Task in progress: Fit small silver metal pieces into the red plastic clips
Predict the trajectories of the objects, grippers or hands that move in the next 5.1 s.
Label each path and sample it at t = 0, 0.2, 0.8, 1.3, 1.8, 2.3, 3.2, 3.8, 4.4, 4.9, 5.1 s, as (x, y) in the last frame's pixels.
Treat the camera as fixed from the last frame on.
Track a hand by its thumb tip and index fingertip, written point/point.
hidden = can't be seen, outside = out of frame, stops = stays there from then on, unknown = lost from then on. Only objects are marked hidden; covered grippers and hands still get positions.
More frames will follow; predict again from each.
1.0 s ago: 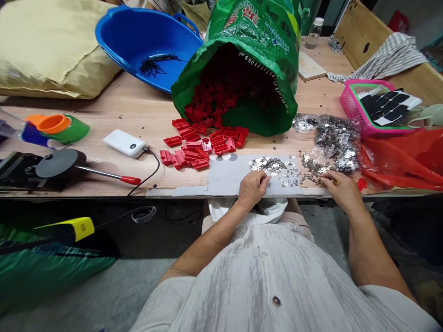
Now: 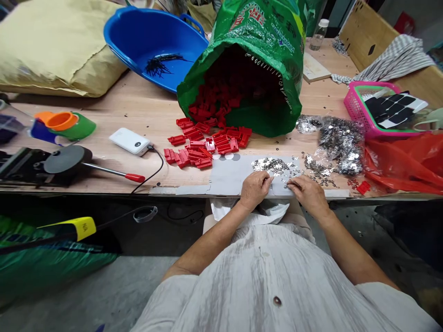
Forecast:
red plastic clip: hidden hidden hidden hidden hidden hidden hidden (211, 150) (244, 168) (265, 197) (267, 199)
small silver metal piece: hidden (274, 180) (273, 190) (274, 191) (275, 189) (275, 192) (273, 188) (275, 190) (273, 185) (265, 188) (266, 190)
thin metal pin tool: (293, 184) (293, 182) (282, 192) (282, 193) (285, 192) (286, 195) (284, 191) (285, 192) (285, 187) (277, 191) (278, 193)
left hand: (272, 177)/(269, 182) (276, 180)/(271, 183) (273, 189)/(272, 196) (273, 189)/(270, 199) (275, 187)/(274, 194) (275, 190)/(275, 196) (267, 185)/(271, 189) (227, 156)/(225, 147) (248, 174)/(241, 156) (263, 193)/(262, 193) (267, 202)/(263, 185)
right hand: (290, 186)/(288, 185) (289, 184)/(288, 184) (279, 193)/(277, 193) (279, 194)/(279, 195) (283, 193)/(281, 193) (282, 197)/(282, 197) (279, 193)/(280, 193) (280, 194)/(281, 194) (278, 189)/(278, 187) (270, 193)/(270, 191) (271, 196)/(272, 193)

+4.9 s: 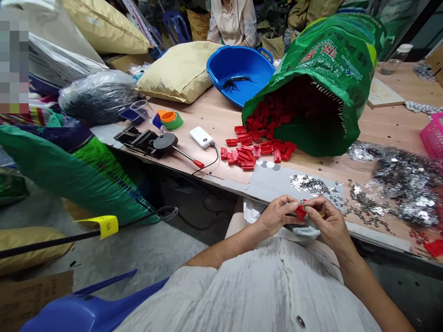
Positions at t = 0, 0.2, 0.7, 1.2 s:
red plastic clip: (300, 211) (302, 214) (296, 209) (301, 221)
small silver metal piece: (302, 203) (303, 205) (308, 209) (310, 223)
thin metal pin tool: (315, 209) (316, 211) (323, 216) (324, 231)
left hand: (301, 206)/(298, 207) (303, 216)/(300, 199) (309, 230)/(297, 201) (314, 237)/(309, 210)
right hand: (307, 209)/(306, 207) (308, 212)/(308, 210) (316, 216)/(313, 213) (317, 233)/(312, 230)

